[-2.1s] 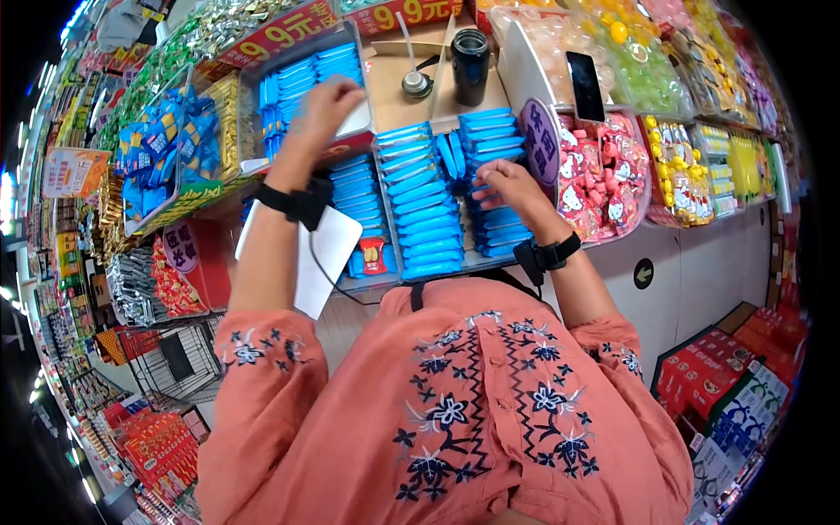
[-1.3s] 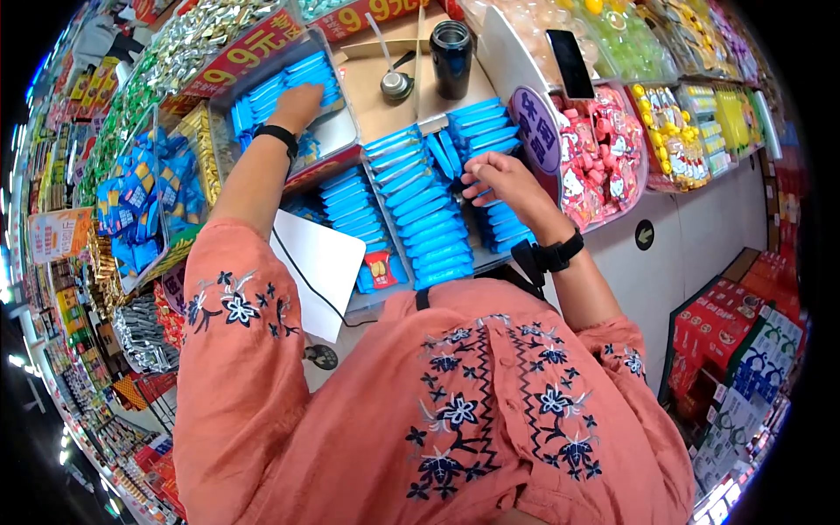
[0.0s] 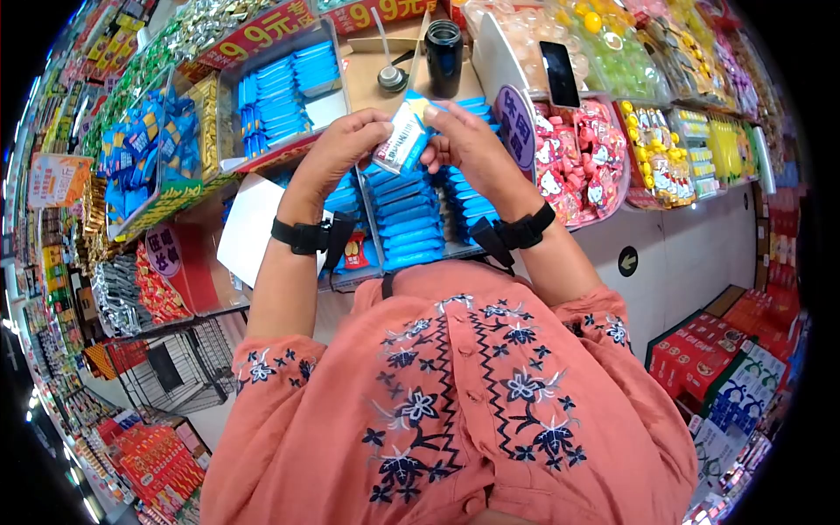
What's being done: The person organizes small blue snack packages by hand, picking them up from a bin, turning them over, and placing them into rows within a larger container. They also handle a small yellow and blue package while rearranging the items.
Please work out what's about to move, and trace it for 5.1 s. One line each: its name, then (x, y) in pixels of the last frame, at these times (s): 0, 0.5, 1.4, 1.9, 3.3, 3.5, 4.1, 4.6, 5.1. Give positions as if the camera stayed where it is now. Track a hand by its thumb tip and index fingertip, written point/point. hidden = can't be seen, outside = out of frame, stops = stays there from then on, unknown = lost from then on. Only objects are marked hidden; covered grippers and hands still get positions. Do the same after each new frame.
blue and white snack packet: (403, 134) (416, 139) (444, 176) (454, 181) hidden hidden hidden hidden hidden
blue and white snack packet: hidden hidden hidden hidden hidden hidden (298, 122) (299, 123) (273, 103)
left hand: (390, 124)/(397, 125) (399, 129)/(407, 132) (446, 184)/(433, 185) (453, 187)/(445, 188) (317, 119)/(321, 118) (268, 91)/(268, 94) (288, 137)/(286, 130) (291, 134)/(291, 131) (270, 95)/(259, 103)
right hand: (431, 112)/(419, 117) (438, 122)/(427, 121) (455, 178)/(447, 183) (458, 185)/(459, 188) (438, 172)/(444, 173) (425, 134)/(427, 144) (415, 144)/(412, 151) (406, 150)/(405, 158) (422, 142)/(420, 150)

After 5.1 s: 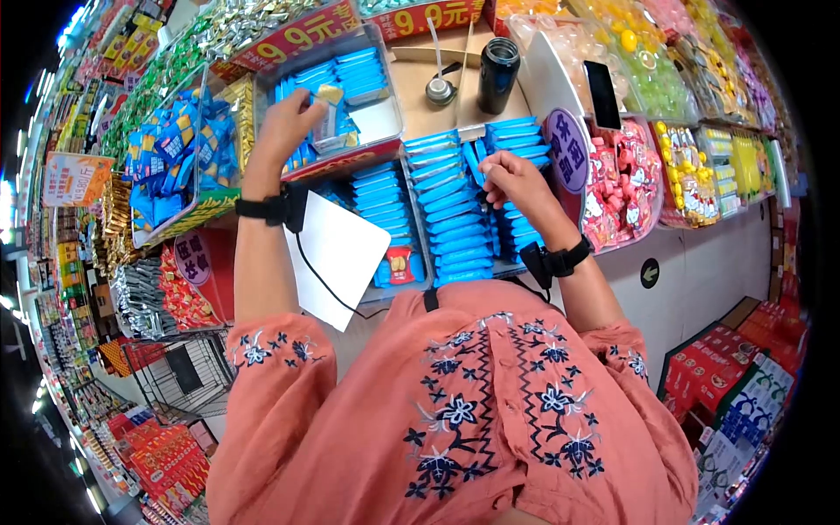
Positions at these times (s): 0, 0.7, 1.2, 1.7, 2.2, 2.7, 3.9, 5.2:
blue and white snack packet: (325, 113) (465, 168) (484, 200) (480, 206) (499, 218) (491, 209) (499, 235) (496, 230)
left hand: (323, 104)/(309, 111) (449, 151)/(456, 159) (489, 196)/(467, 184) (486, 205)/(468, 171) (501, 208)/(499, 193) (495, 198)/(490, 184) (499, 213)/(497, 213) (489, 217)/(487, 218)
right hand: (486, 166)/(481, 172) (492, 167)/(482, 172) (519, 177)/(511, 182) (502, 241)/(501, 239) (511, 252)/(509, 251) (499, 249)/(497, 246) (514, 264)/(512, 257) (499, 258)/(498, 258)

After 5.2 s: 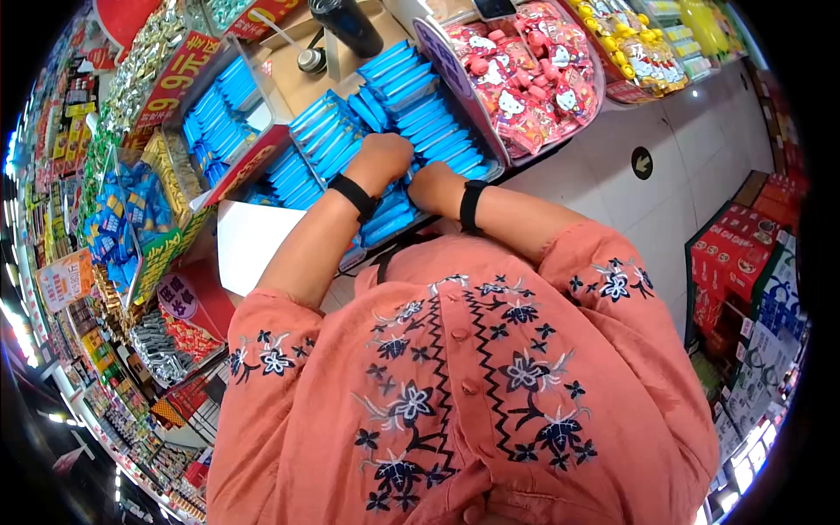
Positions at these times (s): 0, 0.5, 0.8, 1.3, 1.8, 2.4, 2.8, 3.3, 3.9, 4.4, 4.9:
left hand: (396, 159)/(397, 160) (398, 159)/(399, 161) (398, 160)/(401, 160) (393, 158)/(395, 158) (394, 157)/(394, 157) (398, 151)/(397, 154) (405, 145)/(401, 155) (403, 154)/(396, 159) (410, 166)/(401, 156) (407, 162)/(403, 150) (406, 137)/(398, 127)

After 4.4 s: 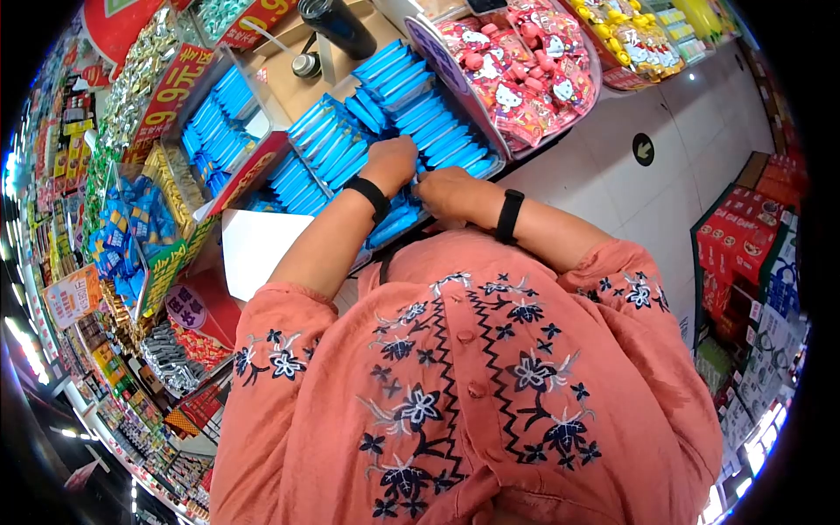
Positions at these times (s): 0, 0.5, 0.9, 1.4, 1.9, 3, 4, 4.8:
blue and white snack packet: hidden hidden hidden (217, 169) (231, 158) (208, 147) (294, 135) (403, 105)
left hand: (407, 161)/(403, 149) (405, 136)/(396, 127) (324, 155)/(323, 149) (252, 188)/(256, 182) (219, 149)/(220, 147) (196, 145)/(203, 136) (274, 141)/(289, 142) (398, 116)/(384, 106)
right hand: (431, 201)/(430, 202) (421, 193)/(422, 194) (419, 194)/(418, 193) (425, 188)/(427, 187) (356, 143)/(353, 144) (316, 131)/(316, 134) (332, 99)/(330, 108) (425, 110)/(424, 113)

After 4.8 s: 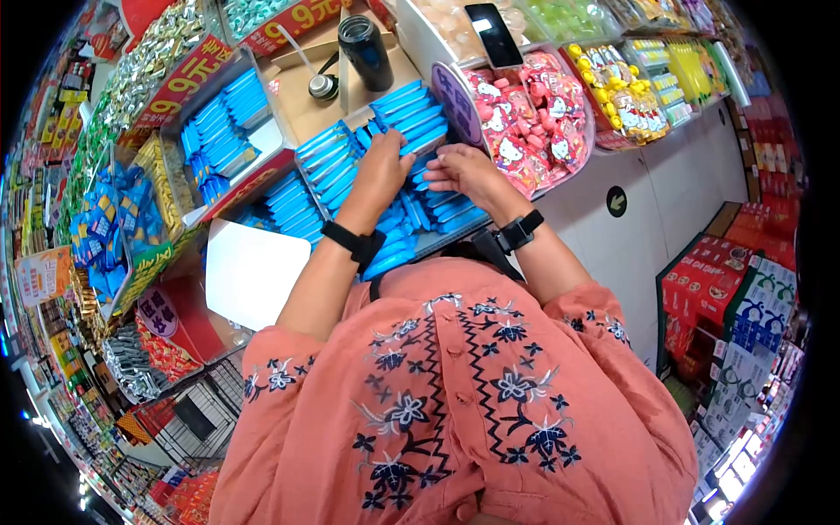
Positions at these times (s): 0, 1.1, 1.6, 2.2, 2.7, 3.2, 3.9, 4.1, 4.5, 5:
blue and white snack packet: (423, 147) (419, 136) (410, 134) (410, 134) (410, 134) (410, 134) hidden hidden hidden hidden
blue and white snack packet: hidden hidden (226, 161) (239, 156) (241, 156) (235, 153) (290, 151) (302, 153) (317, 117) (328, 123)
left hand: (412, 156)/(401, 144) (408, 150)/(391, 132) (375, 129)/(363, 115) (240, 148)/(237, 140) (243, 153)/(244, 142) (229, 143)/(227, 139) (262, 148)/(270, 145) (277, 148)/(284, 144) (313, 148)/(318, 141) (310, 147)/(316, 139)
right hand: (439, 155)/(435, 156) (432, 139)/(429, 148) (428, 141)/(425, 158) (379, 152)/(381, 168) (389, 163)/(391, 179) (397, 167)/(397, 181) (345, 138)/(335, 147) (346, 148)/(338, 152) (348, 138)/(341, 137) (342, 154)/(337, 151)

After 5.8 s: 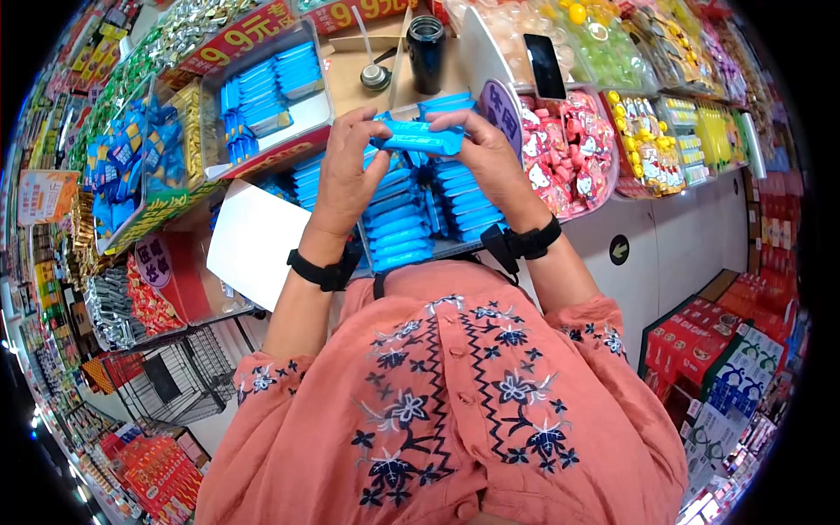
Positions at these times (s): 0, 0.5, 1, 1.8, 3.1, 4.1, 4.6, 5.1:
blue and white snack packet: (417, 136) (459, 170) (474, 157) (474, 150) (452, 126) (452, 126) (452, 126) hidden
blue and white snack packet: (270, 122) (270, 122) (270, 122) (270, 122) (270, 122) (275, 120) (324, 106) (396, 142)
left hand: (383, 148)/(383, 129) (435, 182)/(432, 165) (452, 169)/(444, 147) (452, 141)/(416, 112) (224, 82)/(223, 87) (269, 120)/(266, 111) (309, 93)/(314, 90) (385, 135)/(382, 132)
right hand: (447, 138)/(433, 127) (477, 192)/(483, 168) (476, 184)/(480, 166) (471, 168)/(466, 167) (417, 149)/(411, 159) (416, 145)/(409, 154) (411, 135)/(403, 140) (414, 147)/(410, 150)

